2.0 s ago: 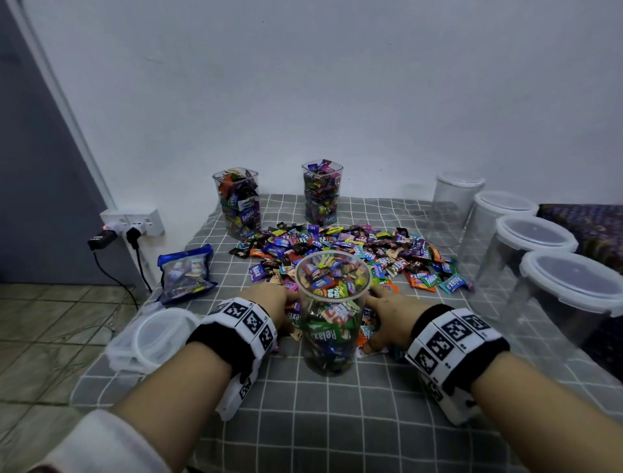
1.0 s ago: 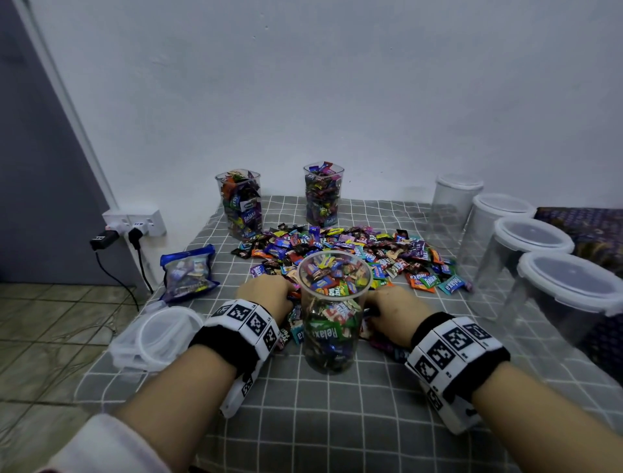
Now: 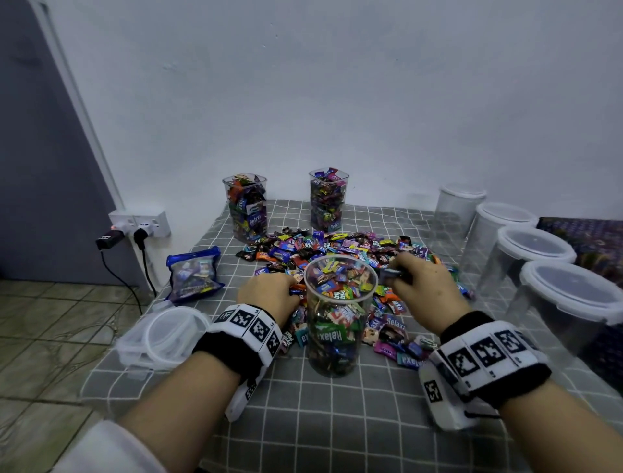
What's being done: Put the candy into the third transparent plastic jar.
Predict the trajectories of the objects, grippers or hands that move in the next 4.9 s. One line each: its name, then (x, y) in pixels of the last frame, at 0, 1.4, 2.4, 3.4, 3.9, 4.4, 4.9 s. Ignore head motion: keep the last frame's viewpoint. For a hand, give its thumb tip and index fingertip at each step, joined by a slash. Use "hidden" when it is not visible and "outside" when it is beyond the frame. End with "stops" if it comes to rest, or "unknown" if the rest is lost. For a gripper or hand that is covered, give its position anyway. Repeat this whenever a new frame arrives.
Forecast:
handful of wrapped candies: (297, 290) (308, 238) (337, 286) stops
left hand: (298, 290)/(291, 287) (313, 251)/(315, 238) (299, 248)/(307, 239) (298, 318)/(305, 289) (298, 311)/(297, 307) (297, 295)/(289, 300) (302, 287)/(298, 289)
right hand: (387, 276)/(390, 276) (333, 320)/(348, 265) (360, 340)/(354, 276) (376, 337)/(367, 289) (377, 332)/(360, 307) (383, 318)/(363, 306) (382, 298)/(377, 285)

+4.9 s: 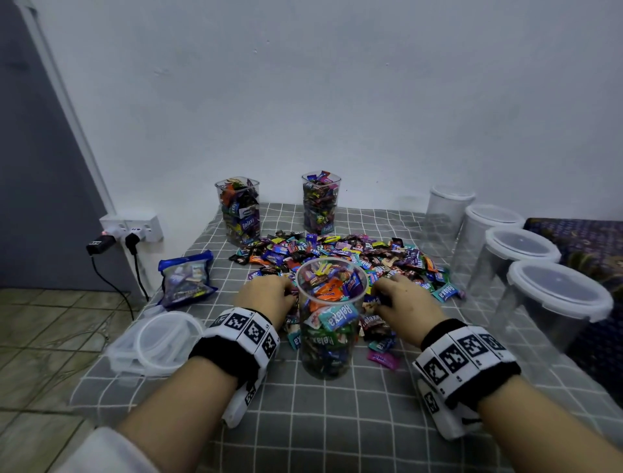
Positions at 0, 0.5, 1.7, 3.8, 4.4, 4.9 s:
handful of wrapped candies: (381, 295) (364, 240) (327, 288) hidden hidden hidden
handful of wrapped candies: (291, 291) (291, 290) (291, 228) (338, 289) stops
left hand: (295, 290)/(291, 292) (296, 288)/(293, 289) (303, 235)/(306, 227) (290, 290)/(285, 290) (298, 287)/(293, 291) (302, 279)/(299, 284)
right hand: (374, 300)/(369, 287) (362, 246)/(360, 228) (311, 318)/(348, 242) (359, 312)/(358, 304) (361, 296)/(363, 297) (371, 264)/(369, 248)

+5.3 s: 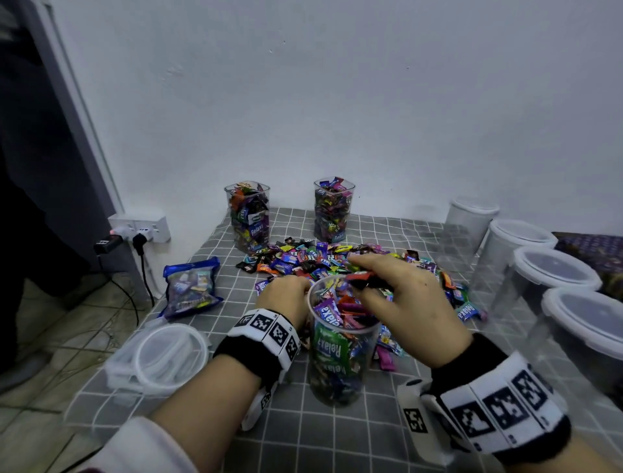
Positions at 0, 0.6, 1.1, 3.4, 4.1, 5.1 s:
handful of wrapped candies: (366, 281) (361, 305) (361, 305) hidden hidden hidden
handful of wrapped candies: hidden hidden (304, 255) (348, 307) stops
left hand: (313, 290)/(313, 292) (313, 286)/(310, 292) (300, 256)/(305, 256) (297, 310)/(288, 321) (305, 308)/(298, 309) (307, 294)/(305, 299)
right hand: (352, 285)/(344, 258) (341, 351)/(353, 265) (346, 341)/(349, 285) (355, 340)/(360, 329) (366, 332)/(364, 331) (388, 303)/(391, 303)

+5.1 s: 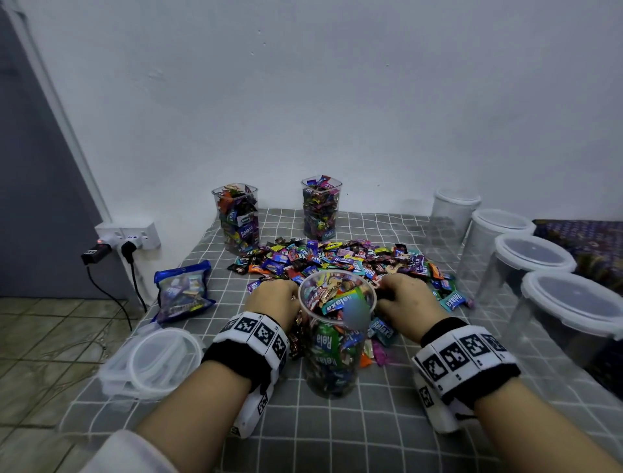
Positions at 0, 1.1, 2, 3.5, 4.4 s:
clear plastic jar with candy: (334, 335) (334, 335) (333, 334) (335, 334) (228, 263)
handful of wrapped candies: (383, 293) (341, 288) (342, 298) hidden hidden
left hand: (298, 291)/(296, 296) (297, 287)/(297, 292) (335, 243)/(340, 244) (354, 349)/(330, 282) (241, 247)/(209, 233)
right hand: (378, 296)/(380, 295) (336, 282)/(333, 267) (334, 345)/(339, 280) (392, 400)/(402, 337) (398, 375)/(406, 334)

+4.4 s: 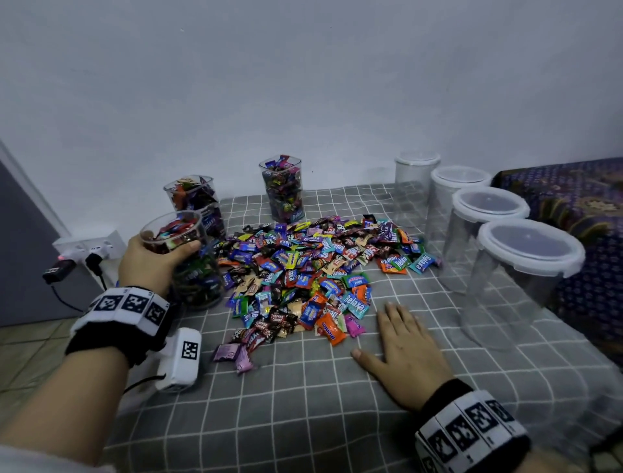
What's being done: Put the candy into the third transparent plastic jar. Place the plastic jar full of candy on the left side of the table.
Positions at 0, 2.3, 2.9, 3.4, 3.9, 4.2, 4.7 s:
clear plastic jar with candy: (187, 260) (156, 227) stops
empty clear plastic jar: (413, 185) (413, 185) (413, 185) (412, 184) (403, 186) (373, 178) (332, 235)
round translucent jar lid: (417, 158) (417, 158) (417, 158) (416, 160) (399, 156) (364, 144) (324, 183)
left hand: (196, 241)/(160, 232) (229, 166)/(169, 139) (388, 185)/(354, 162) (421, 185)/(381, 164) (409, 178)/(379, 174) (382, 166)/(353, 162) (330, 239)/(317, 209)
right hand: (363, 346)/(377, 303) (357, 344)/(380, 301) (380, 331)/(405, 291) stops

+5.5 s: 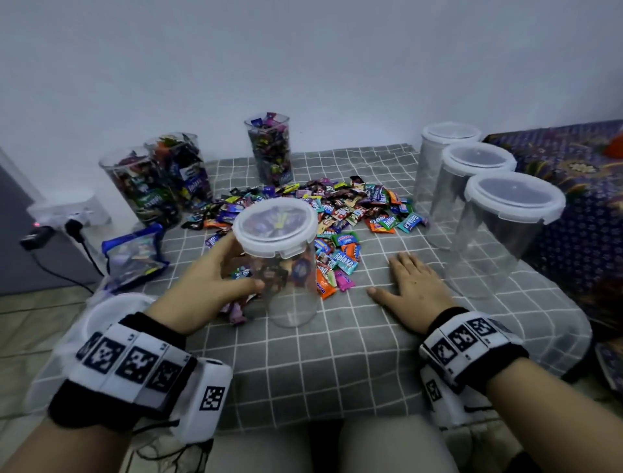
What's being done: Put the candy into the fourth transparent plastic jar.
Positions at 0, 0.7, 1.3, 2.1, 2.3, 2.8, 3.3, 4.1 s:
empty clear plastic jar: (284, 271) (276, 272) (273, 273) (272, 267) (274, 266) (288, 268) stops
round translucent jar lid: (275, 224) (265, 220) (261, 211) (311, 230) (319, 233) (335, 239) (291, 187) (149, 294)
left hand: (266, 289)/(266, 233) (301, 281)/(271, 223) (299, 286)/(273, 229) (233, 214)/(232, 193) (266, 223)/(265, 205) (275, 232)/(272, 221) (275, 209)/(273, 182) (129, 287)/(113, 300)
right hand: (367, 285)/(389, 254) (291, 259)/(292, 248) (277, 197)/(280, 200) (271, 240)/(274, 224) (277, 237)/(282, 213) (331, 252)/(341, 248) (310, 178)/(309, 182) (257, 244)/(277, 188)

